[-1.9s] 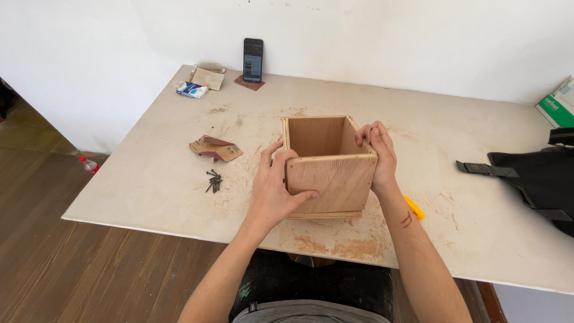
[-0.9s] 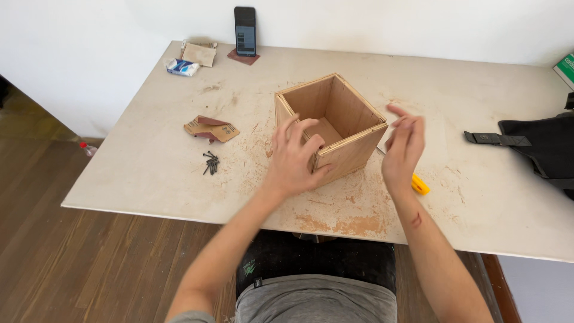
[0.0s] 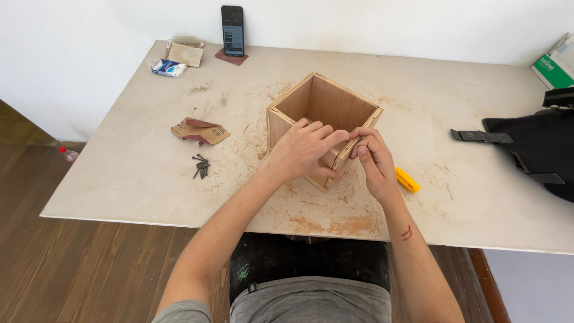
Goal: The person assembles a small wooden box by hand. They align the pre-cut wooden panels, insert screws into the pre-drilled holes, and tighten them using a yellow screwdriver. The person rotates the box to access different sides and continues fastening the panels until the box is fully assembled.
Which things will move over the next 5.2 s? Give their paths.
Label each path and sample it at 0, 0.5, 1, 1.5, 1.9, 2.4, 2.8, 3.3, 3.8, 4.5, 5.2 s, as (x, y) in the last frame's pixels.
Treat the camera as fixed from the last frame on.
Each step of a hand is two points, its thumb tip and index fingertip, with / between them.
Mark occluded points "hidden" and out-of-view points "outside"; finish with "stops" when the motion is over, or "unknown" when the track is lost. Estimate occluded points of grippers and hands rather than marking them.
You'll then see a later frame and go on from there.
plywood side panel: (354, 148) (353, 146) (355, 145) (356, 144) (355, 144) (355, 145) (403, 139) (400, 129) (385, 129) (356, 142) (353, 144)
black screw: hidden (345, 160) (357, 158) (359, 167) (351, 164) hidden hidden hidden hidden hidden (359, 156)
left hand: (335, 183)/(343, 138) (346, 169)/(356, 142) (345, 167)/(356, 146) (347, 160)/(356, 140) (344, 164)/(354, 140) (346, 165)/(339, 149) (340, 162)/(339, 133) (369, 144)/(362, 137) (373, 140)/(369, 129) (346, 160)/(358, 143) (333, 183)/(355, 144)
right hand: (362, 144)/(354, 158) (352, 162)/(349, 160) (360, 158)/(358, 156) (362, 168)/(360, 169) (353, 168)/(351, 164) (372, 154)/(363, 151) (459, 114)/(458, 123) (462, 117)/(461, 118) (388, 127)/(383, 130) (374, 128)/(367, 131) (365, 161)/(359, 157)

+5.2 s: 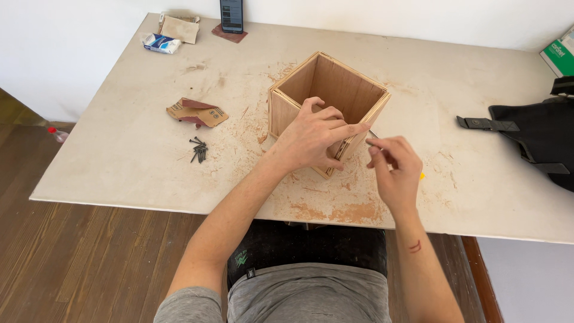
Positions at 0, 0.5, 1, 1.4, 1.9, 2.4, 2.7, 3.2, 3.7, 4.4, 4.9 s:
plywood side panel: (361, 128) (362, 126) (362, 127) (363, 116) (360, 113) stops
yellow-handled screwdriver: (421, 175) (421, 175) (421, 175) (421, 175) (402, 157) (420, 169) (416, 168) stops
black screw: (368, 141) (352, 147) (352, 149) (355, 136) stops
left hand: (339, 169)/(364, 129) (343, 170)/(366, 128) (337, 173)/(368, 129) (339, 164)/(367, 118) (338, 163)/(359, 120) (343, 162)/(361, 115) (344, 162)/(362, 115) (352, 137)/(361, 124) stops
right hand: (374, 146)/(368, 143) (356, 149)/(355, 148) (358, 152)/(357, 152) (361, 141)/(359, 146) (392, 163)/(407, 153) (428, 172)/(424, 161) (424, 171)/(422, 159) (422, 172)/(436, 159) (421, 172)/(434, 157) (417, 181)/(428, 165) (421, 178)/(433, 163)

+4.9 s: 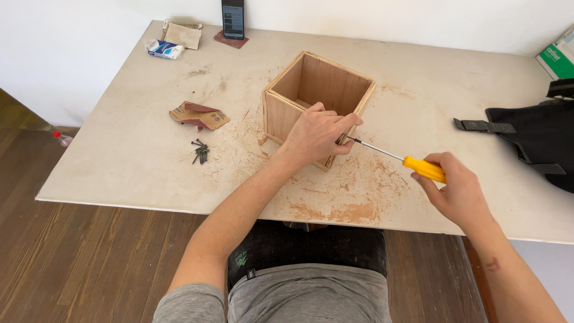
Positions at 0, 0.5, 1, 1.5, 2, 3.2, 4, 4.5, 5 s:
left hand: (351, 139)/(354, 123) (351, 139)/(355, 123) (352, 151)/(363, 122) (351, 149)/(356, 123) (346, 142)/(354, 122) (346, 139)/(359, 121) stops
right hand: (417, 177)/(428, 162) (422, 168)/(429, 157) (418, 169)/(430, 156) (415, 169)/(431, 153) (414, 169)/(428, 151) (413, 173)/(425, 158) (414, 170)/(420, 167) (409, 171)/(410, 168) (413, 159)/(417, 175)

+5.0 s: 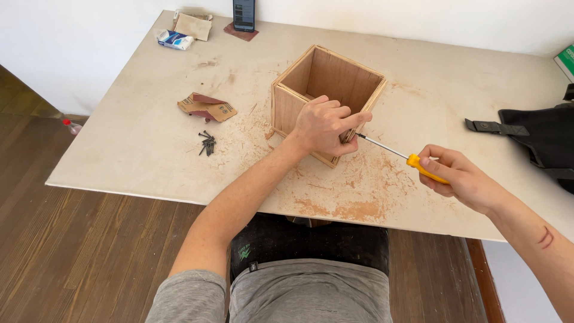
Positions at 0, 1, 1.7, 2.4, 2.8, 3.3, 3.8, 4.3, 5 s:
right hand: (421, 158)/(424, 174) (421, 152)/(422, 168) (418, 170)/(434, 159) (423, 170)/(429, 154) (410, 166)/(425, 160) (416, 167)/(421, 156) (413, 171)/(420, 159) (412, 170)/(421, 155) (406, 169)/(423, 177)

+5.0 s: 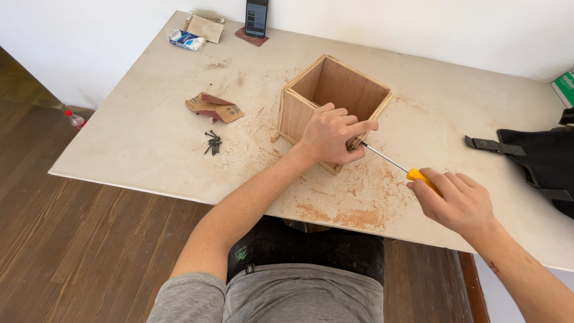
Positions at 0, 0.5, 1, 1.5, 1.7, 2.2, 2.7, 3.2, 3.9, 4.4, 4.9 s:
yellow-handled screwdriver: (411, 174) (413, 166) (409, 165) (405, 167) (404, 169) (405, 168) (409, 167) (410, 167) (425, 174) (406, 177) (406, 177)
left hand: (362, 142)/(372, 127) (362, 142)/(373, 127) (365, 142)/(373, 127) (365, 143)/(374, 126) (365, 144)/(374, 127) (366, 144)/(374, 126) (364, 141)/(374, 127) (364, 141)/(374, 126) (353, 171)/(379, 125) (343, 169)/(373, 127) (345, 167)/(376, 125)
right hand: (409, 181)/(425, 189) (417, 175)/(423, 166) (421, 161)/(429, 171) (415, 178)/(422, 171) (417, 181)/(419, 177) (416, 183)/(428, 176) (415, 181)/(423, 174) (410, 176)/(419, 176) (421, 182)/(427, 177) (388, 185)/(398, 168) (338, 170)/(365, 143)

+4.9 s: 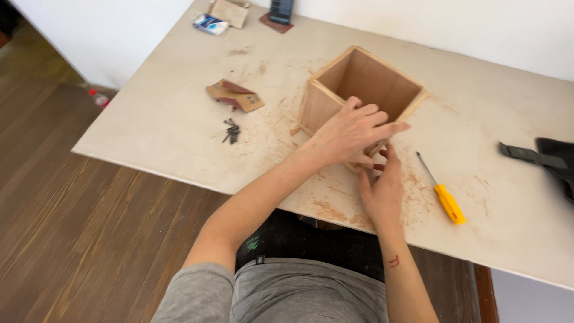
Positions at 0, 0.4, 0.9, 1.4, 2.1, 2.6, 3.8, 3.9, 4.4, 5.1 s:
open plywood box: (359, 104) (362, 105) (362, 105) (362, 105) (362, 105) (362, 105) (355, 127) (354, 128) (360, 128) (358, 127)
plywood side panel: (399, 121) (402, 121) (402, 121) (402, 121) (402, 121) (402, 121) (408, 133) (408, 132) (415, 133) (416, 131)
black screw: hidden hidden hidden (256, 122) (365, 169) (392, 179) (409, 159) stops
left hand: (367, 167)/(406, 126) (269, 117)/(271, 113) (231, 124)/(237, 122) (249, 124)/(249, 124) (366, 177)/(364, 171) (376, 148)/(371, 114) (426, 114)/(396, 103) (421, 114)/(407, 98) (380, 184)/(418, 146) (380, 183)/(416, 148)
right hand: (359, 170)/(391, 144) (369, 171)/(389, 152) (357, 177)/(355, 174) (352, 181)/(350, 177) (360, 181)/(367, 175) (393, 184)/(394, 180) (419, 168)/(413, 159) (416, 165)/(410, 157) (413, 160)/(410, 162) (405, 162)/(409, 161)

